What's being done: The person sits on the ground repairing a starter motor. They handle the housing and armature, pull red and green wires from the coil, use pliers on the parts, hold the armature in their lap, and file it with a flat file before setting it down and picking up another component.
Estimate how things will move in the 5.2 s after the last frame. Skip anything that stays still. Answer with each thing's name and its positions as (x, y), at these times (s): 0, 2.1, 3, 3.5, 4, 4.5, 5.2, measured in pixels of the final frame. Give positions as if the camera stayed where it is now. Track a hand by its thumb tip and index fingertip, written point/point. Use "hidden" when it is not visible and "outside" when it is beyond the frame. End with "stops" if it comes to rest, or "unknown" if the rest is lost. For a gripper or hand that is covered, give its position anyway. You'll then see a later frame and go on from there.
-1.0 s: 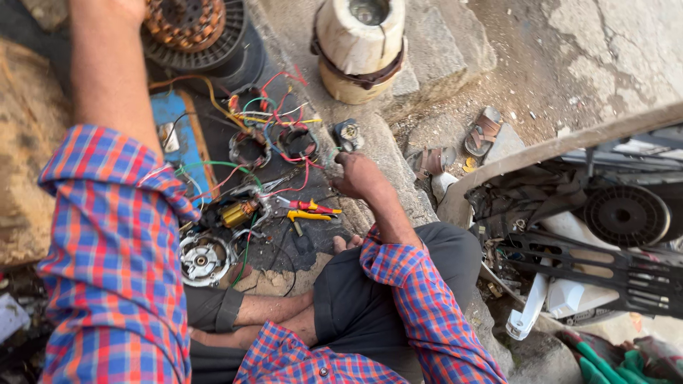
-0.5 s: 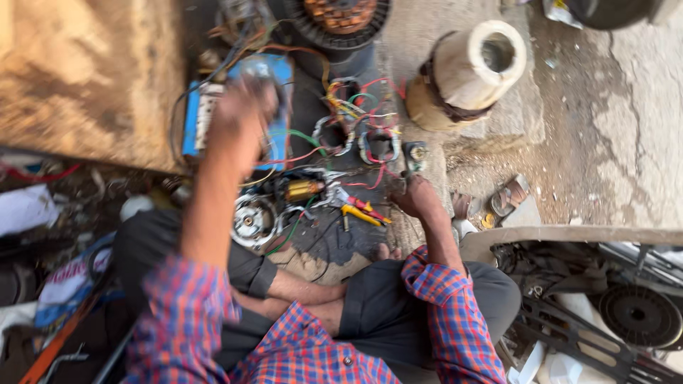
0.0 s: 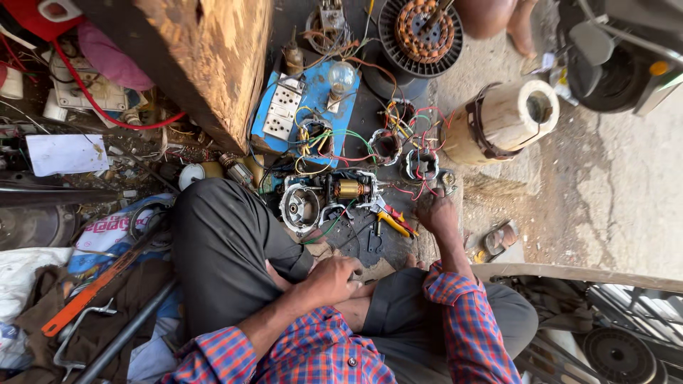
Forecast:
green and yellow screwdriver: hidden hidden (335, 202) (338, 237) (366, 234) (370, 221) (361, 224)
right hand: (414, 203)/(433, 189) (411, 201)/(423, 192) (383, 278)/(391, 277) (362, 235)/(367, 226) (417, 253)/(427, 243) (413, 228)/(422, 219) (402, 232)/(411, 224)

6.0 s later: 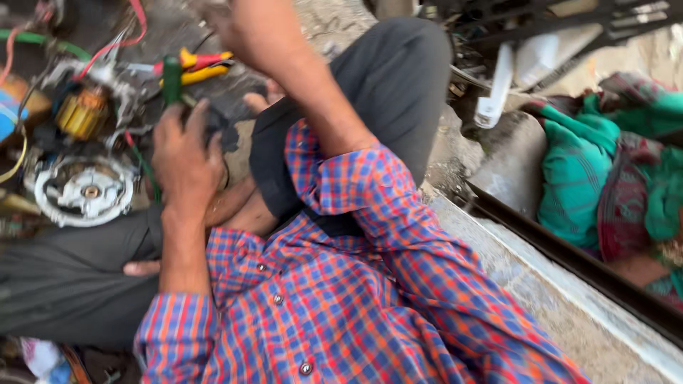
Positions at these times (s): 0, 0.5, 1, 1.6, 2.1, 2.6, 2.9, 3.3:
green and yellow screwdriver: (172, 91) (154, 106) (160, 90) outside hidden hidden hidden hidden
thin black wire: hidden hidden hidden hidden (218, 18) (205, 27) (210, 24) (217, 19)
left hand: (216, 140)/(200, 108) (191, 151)/(172, 137) (168, 124)/(156, 117) outside unknown

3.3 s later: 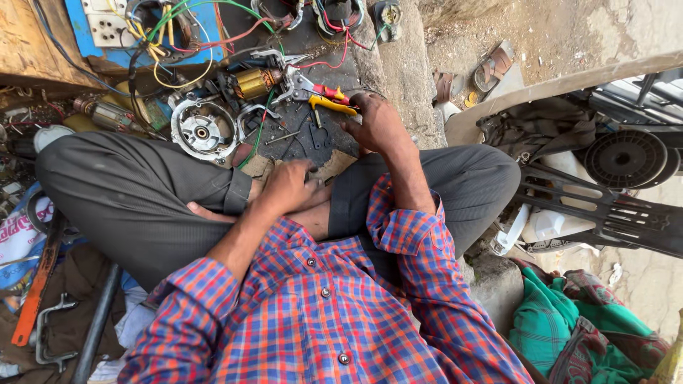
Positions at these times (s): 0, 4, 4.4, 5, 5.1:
brass-coloured armature in metal housing bracket: (256, 82) (256, 82) (256, 82) (266, 104) (275, 133)
thin black wire: (357, 91) (376, 93) stops
right hand: (342, 126)/(351, 102) (334, 129)/(342, 103) (332, 130)/(342, 105) (310, 142)/(310, 92) (306, 156)/(299, 97)

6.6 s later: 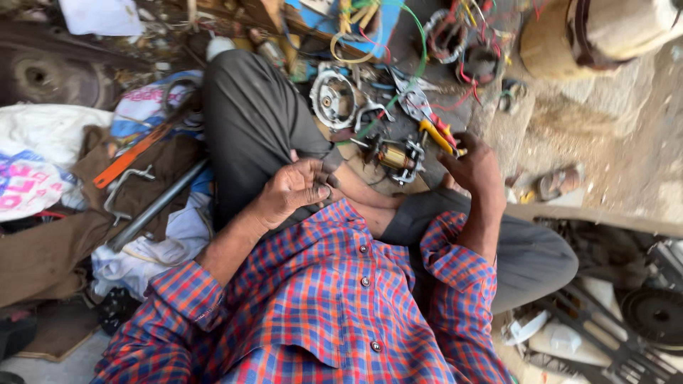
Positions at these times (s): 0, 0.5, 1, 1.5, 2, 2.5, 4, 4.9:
steel armature with copper windings: (271, 51) hidden hidden hidden (196, 119) (336, 181) (416, 173) (421, 179)
left hand: (326, 193)/(335, 169) (211, 149)/(215, 129) (269, 76)/(260, 50) (290, 64)/(290, 48) (183, 123)/(202, 101) (311, 195)/(325, 166) (367, 200)/(362, 180) (276, 226)/(303, 203)
right hand: (441, 157)/(456, 138) (473, 160)/(499, 135) (427, 175)/(453, 141) (422, 157)/(440, 130) (372, 185)/(384, 144) (350, 209)/(359, 173) (424, 192)/(405, 154) (462, 188)/(421, 155)

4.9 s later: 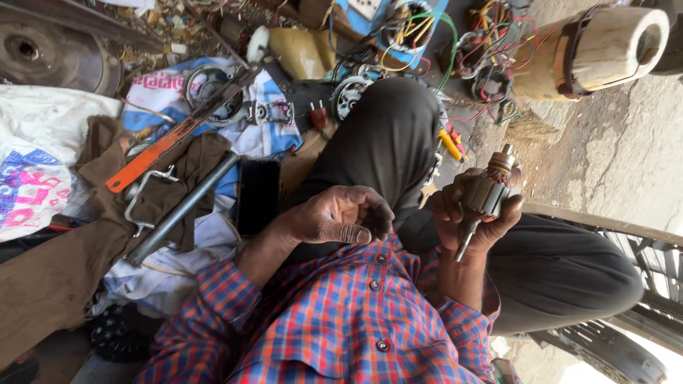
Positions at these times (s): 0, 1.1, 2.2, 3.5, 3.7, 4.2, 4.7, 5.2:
steel armature with copper windings: (486, 195) (387, 168) (402, 174) (425, 176) (433, 177) (449, 173) (445, 175) (429, 180)
flat file with orange handle: (179, 132) (175, 133) (205, 140) stops
left hand: (364, 238)/(384, 215) (288, 86)/(290, 90) (278, 83)/(277, 76) unknown
right hand: (519, 204)/(477, 172) (397, 176)/(385, 154) (411, 177)/(400, 161) (440, 180)/(423, 163) (452, 186)/(430, 164) (462, 190)/(459, 160) (447, 187)/(446, 166) (448, 185)/(438, 172)

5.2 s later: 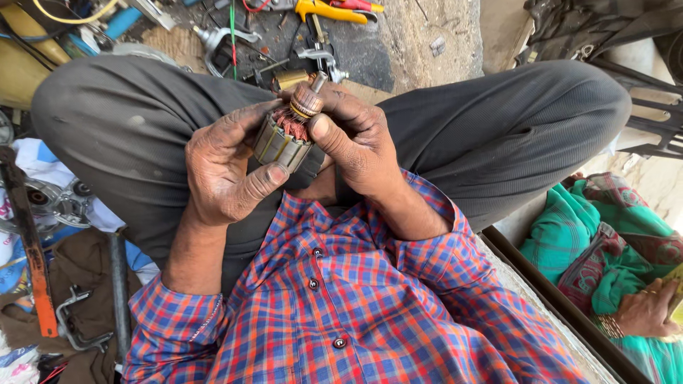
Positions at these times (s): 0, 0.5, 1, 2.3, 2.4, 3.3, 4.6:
steel armature with copper windings: (284, 139) (317, 111) (331, 109) (308, 199) (310, 200) (334, 132) (276, 145)
armature with white fan: outside outside outside (268, 237) (270, 239) (309, 165) (252, 176)
flat file with orange handle: (30, 245) (30, 245) (30, 245) (30, 245) (30, 245) (79, 250) hidden
left hand: (281, 175)/(271, 111) (317, 144)/(284, 93) outside (275, 265)/(235, 229) (277, 270)/(237, 230) (86, 267)/(54, 265) (100, 188)/(106, 182)
right hand: (317, 125)/(301, 101) (314, 115)/(302, 80) (323, 100)/(310, 78) (298, 258)/(281, 196) (302, 258)/(284, 195) (328, 174)/(305, 106) (262, 181)/(255, 148)

